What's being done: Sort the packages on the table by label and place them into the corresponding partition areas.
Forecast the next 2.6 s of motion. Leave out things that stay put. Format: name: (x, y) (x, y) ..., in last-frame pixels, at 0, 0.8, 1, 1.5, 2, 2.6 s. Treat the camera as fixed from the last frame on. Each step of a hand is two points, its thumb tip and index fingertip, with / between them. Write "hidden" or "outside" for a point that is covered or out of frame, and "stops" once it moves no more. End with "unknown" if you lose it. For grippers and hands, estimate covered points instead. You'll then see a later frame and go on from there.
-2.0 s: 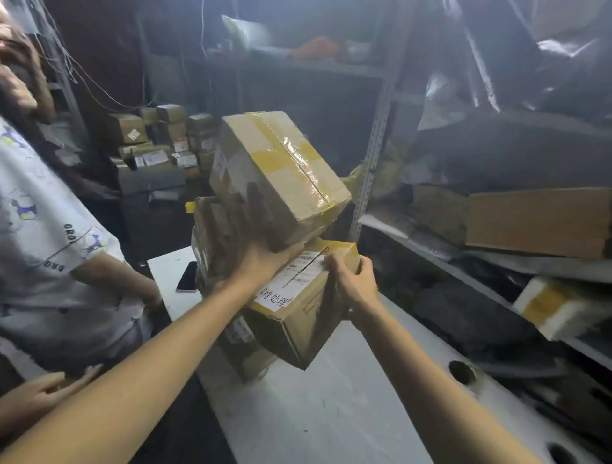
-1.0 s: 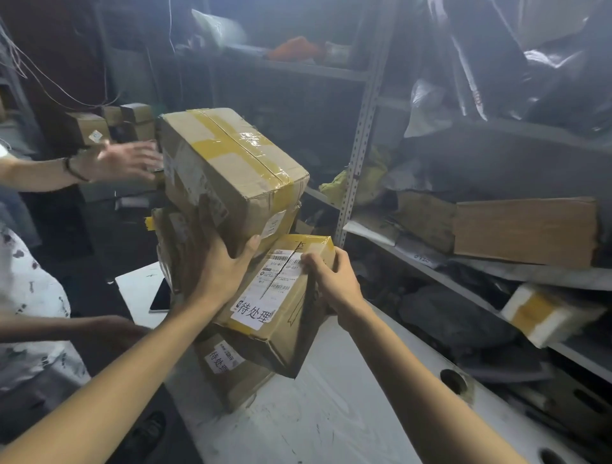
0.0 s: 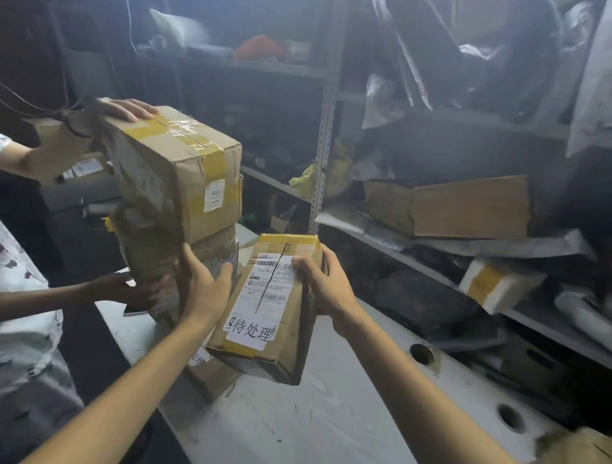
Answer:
small brown box with yellow tape and 待处理 label: (269, 306) outside outside hidden outside outside
left hand: (228, 260)/(187, 240) (511, 394)/(562, 435) outside unknown
right hand: (292, 257)/(306, 244) (605, 428)/(604, 417) outside unknown

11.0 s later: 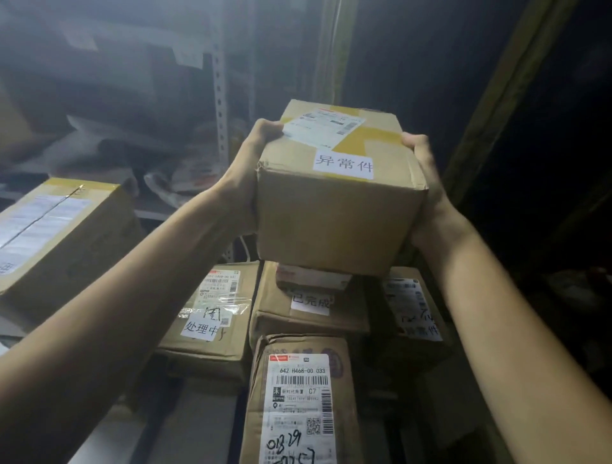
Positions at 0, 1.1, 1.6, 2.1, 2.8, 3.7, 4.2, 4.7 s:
large brown box with yellow tape cross and 异常件 label: hidden hidden hidden (457, 268) (426, 277) (432, 276) (482, 296) outside

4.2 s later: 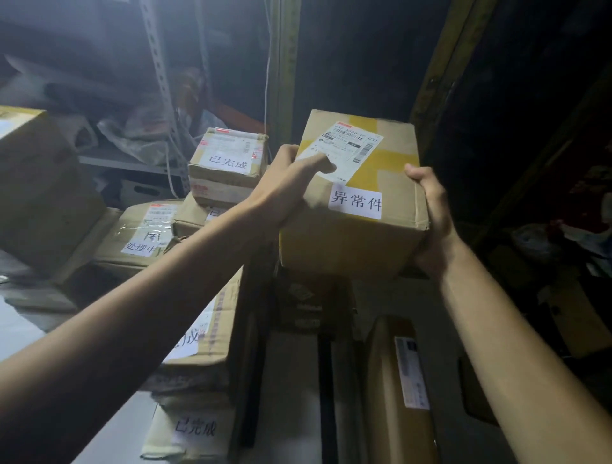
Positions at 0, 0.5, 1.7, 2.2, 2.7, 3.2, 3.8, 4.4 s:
large brown box with yellow tape cross and 异常件 label: (356, 194) (364, 321) (324, 362) (325, 364) (306, 380) (312, 388) (306, 402) (306, 402)
left hand: (333, 164)/(316, 158) (355, 305)/(309, 263) (331, 348)/(280, 318) (326, 365)/(291, 323) (304, 387)/(286, 366) (317, 455)/(313, 372) (310, 421)/(303, 366) outside
right hand: (406, 167)/(373, 172) (428, 282)/(382, 281) (328, 335)/(351, 319) (310, 348)/(353, 301) (286, 370)/(309, 331) (304, 418)/(307, 351) (297, 382)/(297, 353) outside

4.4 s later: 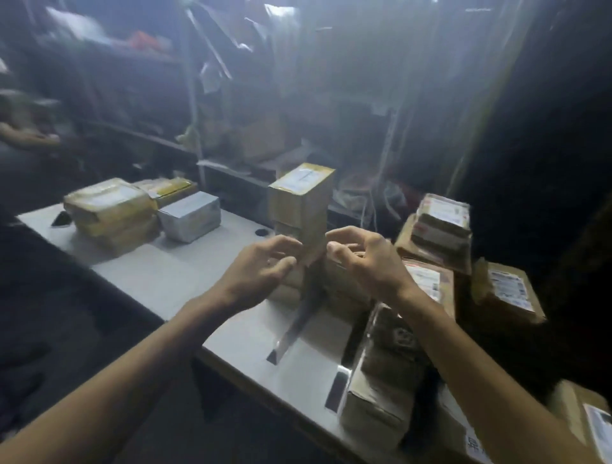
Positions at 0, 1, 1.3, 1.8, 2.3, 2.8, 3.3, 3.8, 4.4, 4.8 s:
white box with 异常件 label: (189, 216) (189, 216) (194, 209) (202, 215) (211, 230) (216, 235) (219, 229) (214, 239) (198, 246) (208, 249)
left hand: (295, 258)/(306, 250) (166, 216)/(173, 213) (178, 202)/(181, 200) (189, 213)/(193, 200) (185, 221)/(211, 206) (195, 224)/(215, 203) (209, 204)/(211, 205) (207, 218)/(206, 201) (194, 248)/(216, 205) (182, 244)/(219, 218)
right hand: (329, 244)/(322, 238) (190, 214)/(192, 216) (192, 207)/(196, 208) (187, 209)/(196, 208) (198, 207)/(214, 198) (212, 233)/(226, 205) (200, 211)/(226, 205) (208, 223)/(239, 203) (217, 224)/(224, 237) (204, 229)/(223, 237)

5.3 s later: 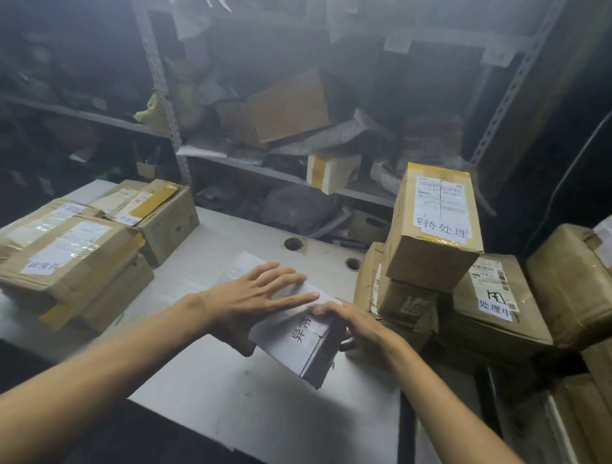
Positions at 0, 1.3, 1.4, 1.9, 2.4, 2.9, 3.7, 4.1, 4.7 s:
white box with 异常件 label: (284, 318) (412, 443) outside outside outside outside outside outside outside
left hand: (258, 340)/(316, 286) outside/(383, 398) outside/(430, 421) unknown
right hand: (315, 312)/(308, 311) outside/(433, 432) outside/(484, 461) outside unknown

